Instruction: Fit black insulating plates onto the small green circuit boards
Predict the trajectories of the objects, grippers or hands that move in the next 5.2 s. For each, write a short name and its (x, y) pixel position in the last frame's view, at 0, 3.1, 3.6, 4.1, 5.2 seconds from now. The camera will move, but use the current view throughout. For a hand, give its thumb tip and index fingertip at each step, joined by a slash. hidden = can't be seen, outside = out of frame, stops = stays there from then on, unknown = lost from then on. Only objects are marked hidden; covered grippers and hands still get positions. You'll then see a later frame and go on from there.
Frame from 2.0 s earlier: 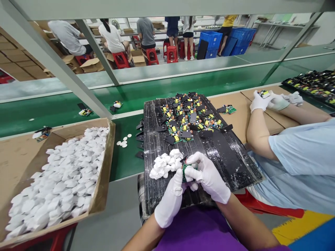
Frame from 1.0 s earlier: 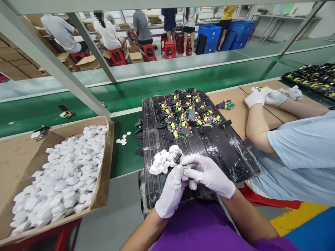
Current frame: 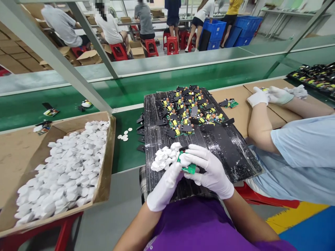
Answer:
green circuit board with black plate: (188, 164) (190, 167) (189, 169) (189, 168) (146, 175)
white soft pad: (185, 160) (189, 165) (188, 167) (186, 167) (147, 175)
right hand: (185, 173)/(183, 158) (187, 171)/(185, 154) (186, 172)/(184, 156) (184, 174)/(182, 157) (182, 151)/(175, 140)

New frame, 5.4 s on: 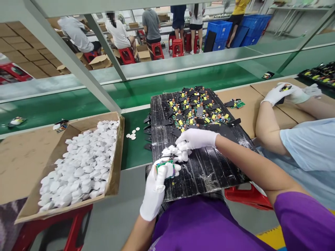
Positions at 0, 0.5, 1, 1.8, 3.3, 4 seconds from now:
green circuit board with black plate: (165, 169) (172, 162) (184, 158) (187, 152) (187, 153) (191, 154)
white soft pad: hidden (192, 144) (203, 147) (204, 147) (201, 153) hidden
left hand: (164, 163)/(169, 163) (171, 158)/(178, 162) (188, 155)/(191, 157) (190, 151)/(191, 147) (189, 153)/(189, 150) (185, 153)/(190, 146)
right hand: (184, 148)/(183, 151) (192, 142)/(190, 139) (203, 151)/(196, 143) (207, 148)/(208, 142) (199, 163)/(200, 149) (198, 163)/(193, 152)

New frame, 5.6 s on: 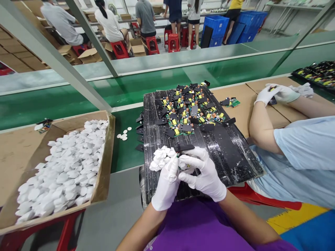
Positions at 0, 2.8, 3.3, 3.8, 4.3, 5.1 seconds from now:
green circuit board with black plate: (183, 157) (184, 169) stops
right hand: (181, 173)/(182, 158) (175, 185)/(174, 161) (176, 174)/(174, 164) (177, 177)/(177, 156) (181, 171)/(176, 155) (174, 181)/(177, 157)

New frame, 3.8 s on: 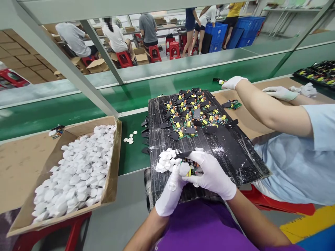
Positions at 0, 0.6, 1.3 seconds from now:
left hand: (179, 162)/(191, 170) (194, 168)/(187, 180) (185, 163)/(195, 169)
right hand: (182, 178)/(182, 157) (186, 172)/(181, 156) (180, 182)/(182, 158)

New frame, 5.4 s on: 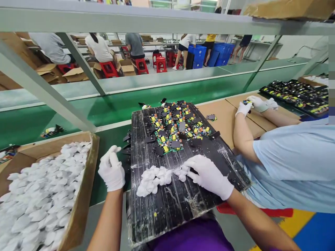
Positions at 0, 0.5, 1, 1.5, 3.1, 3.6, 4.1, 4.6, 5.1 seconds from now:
green circuit board with black plate: hidden hidden (196, 141) (191, 136) (179, 169) (186, 182) (186, 182) (189, 184) (184, 179)
white soft pad: hidden hidden hidden hidden hidden (194, 179) (199, 182) (193, 179) (186, 176)
left hand: (110, 153)/(113, 146) (181, 179)/(182, 164) (178, 173)/(180, 162) (176, 177)/(178, 165) (176, 169)/(179, 166) (180, 176)/(182, 168) (179, 180)/(184, 173) (181, 183)/(185, 176) (178, 181)/(177, 163)
right hand: (187, 170)/(184, 168) (184, 176)/(178, 170) (208, 150)/(203, 142) (197, 143)/(191, 127) (204, 166)/(205, 151) (195, 186)/(193, 171) (184, 189)/(181, 169) (189, 183)/(185, 176) (188, 201)/(184, 172)

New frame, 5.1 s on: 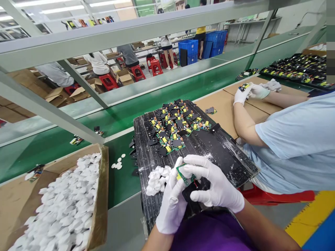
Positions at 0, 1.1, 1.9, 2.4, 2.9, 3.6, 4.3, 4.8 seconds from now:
green circuit board with black plate: (185, 175) (185, 179) (187, 188) (185, 187) (181, 177) (181, 180) (180, 179) (189, 176)
white soft pad: (186, 172) (184, 173) (185, 183) (184, 183) (180, 174) hidden hidden (188, 174)
left hand: (180, 178)/(179, 161) (177, 171)/(189, 166) (177, 173)/(188, 166) (181, 175)/(184, 164) (175, 179)/(184, 170) (178, 176)/(187, 175) (180, 173)/(185, 166) (181, 181)/(178, 170)
right hand: (190, 195)/(183, 168) (194, 195)/(182, 171) (189, 208)/(183, 188) (188, 205)/(178, 182) (182, 188)/(181, 174) (180, 195)/(179, 181) (180, 191)/(179, 187) (183, 189)/(184, 167)

